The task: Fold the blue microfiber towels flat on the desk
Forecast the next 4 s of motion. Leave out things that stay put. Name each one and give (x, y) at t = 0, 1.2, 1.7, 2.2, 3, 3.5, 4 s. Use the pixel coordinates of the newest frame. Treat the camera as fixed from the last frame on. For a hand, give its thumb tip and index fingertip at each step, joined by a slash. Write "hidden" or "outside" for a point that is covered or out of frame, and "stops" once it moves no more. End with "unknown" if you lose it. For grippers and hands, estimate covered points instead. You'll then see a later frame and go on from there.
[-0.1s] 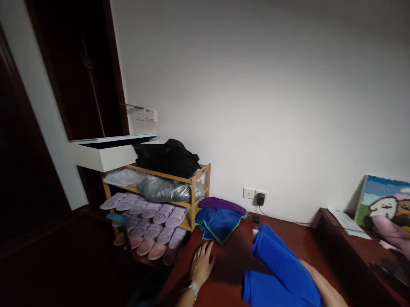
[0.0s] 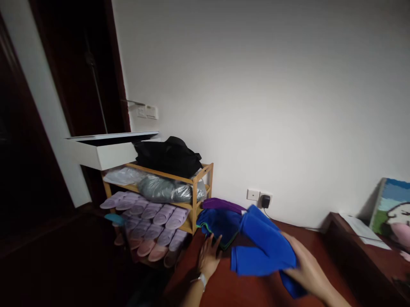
plain royal blue towel: (269, 247) (229, 218) (228, 212) (229, 204) stops
blue towel with green trim: (218, 225) (218, 225) (218, 225) (222, 226) (228, 187) (247, 261) (256, 273)
left hand: (216, 254)/(219, 238) (219, 242)/(219, 244) (218, 243)/(219, 246) (216, 243)/(219, 245) (217, 242)/(214, 237) (225, 245)/(221, 232) (226, 238)/(224, 231)
right hand: (281, 260)/(277, 233) (234, 246)/(230, 229) (236, 214)/(234, 206) (224, 249)/(221, 233) (236, 162)/(235, 160) (278, 264)/(281, 260) (276, 283)/(276, 281)

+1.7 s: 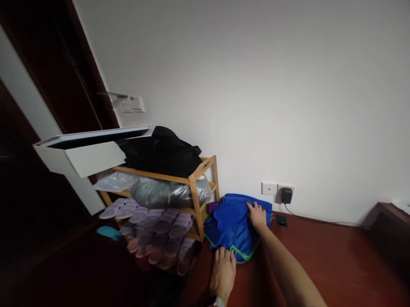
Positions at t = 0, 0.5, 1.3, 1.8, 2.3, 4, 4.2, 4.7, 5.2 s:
plain royal blue towel: (240, 213) (237, 203) stops
blue towel with green trim: (238, 243) (232, 245) (235, 183) outside outside outside hidden hidden hidden
left hand: (231, 251)/(233, 254) (230, 252)/(234, 254) (230, 250)/(227, 242) (241, 252)/(235, 235) (241, 245)/(237, 235) (235, 208)/(230, 203) (237, 233)/(235, 233) (355, 303)/(343, 272) unknown
right hand: (250, 212)/(247, 202) (241, 259)/(235, 238) (243, 147)/(241, 145) (328, 296)/(327, 284) outside outside outside unknown

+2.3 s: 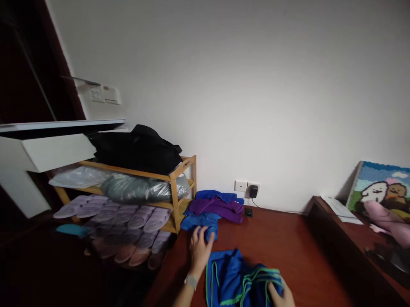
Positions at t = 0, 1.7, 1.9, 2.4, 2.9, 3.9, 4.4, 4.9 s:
blue towel with green trim: (242, 281) (312, 215) (351, 289) hidden hidden hidden hidden outside
left hand: (212, 235)/(210, 227) (210, 203)/(205, 199) (210, 224)/(208, 224) (275, 253)/(275, 240) unknown
right hand: (264, 275)/(265, 271) (359, 182)/(352, 197) (345, 190)/(343, 205) (390, 268)/(370, 279) unknown

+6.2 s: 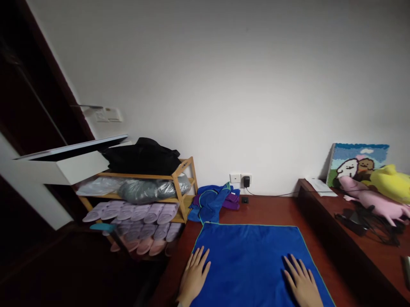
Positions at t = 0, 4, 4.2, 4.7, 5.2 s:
blue towel with green trim: (253, 266) (253, 266) (253, 266) (253, 266) (253, 250)
left hand: (208, 262)/(209, 249) (200, 251)/(201, 250) (198, 228)/(198, 231) (215, 205)/(212, 211) (211, 225)/(212, 223)
right hand: (286, 272)/(285, 257) (266, 266)/(262, 254) (234, 247)/(232, 238) (232, 250)/(230, 239) (231, 248)/(230, 236)

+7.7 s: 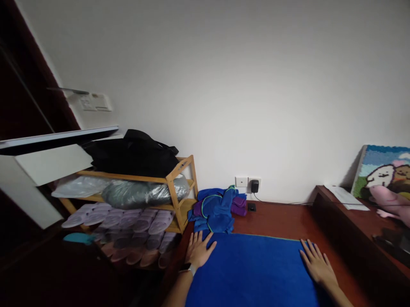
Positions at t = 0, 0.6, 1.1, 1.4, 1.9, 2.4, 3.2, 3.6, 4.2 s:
left hand: (215, 242)/(211, 233) (220, 255)/(219, 242) (212, 271)/(211, 252) (215, 296)/(216, 273) outside/(189, 296) outside/(227, 287) outside/(219, 297) (232, 245)/(233, 235) (210, 240)/(208, 231)
right hand: (301, 256)/(301, 242) (264, 260)/(264, 244) (313, 281)/(314, 264) outside/(284, 280) outside outside/(271, 282) outside/(301, 284) (239, 250)/(242, 238) (298, 254)/(300, 241)

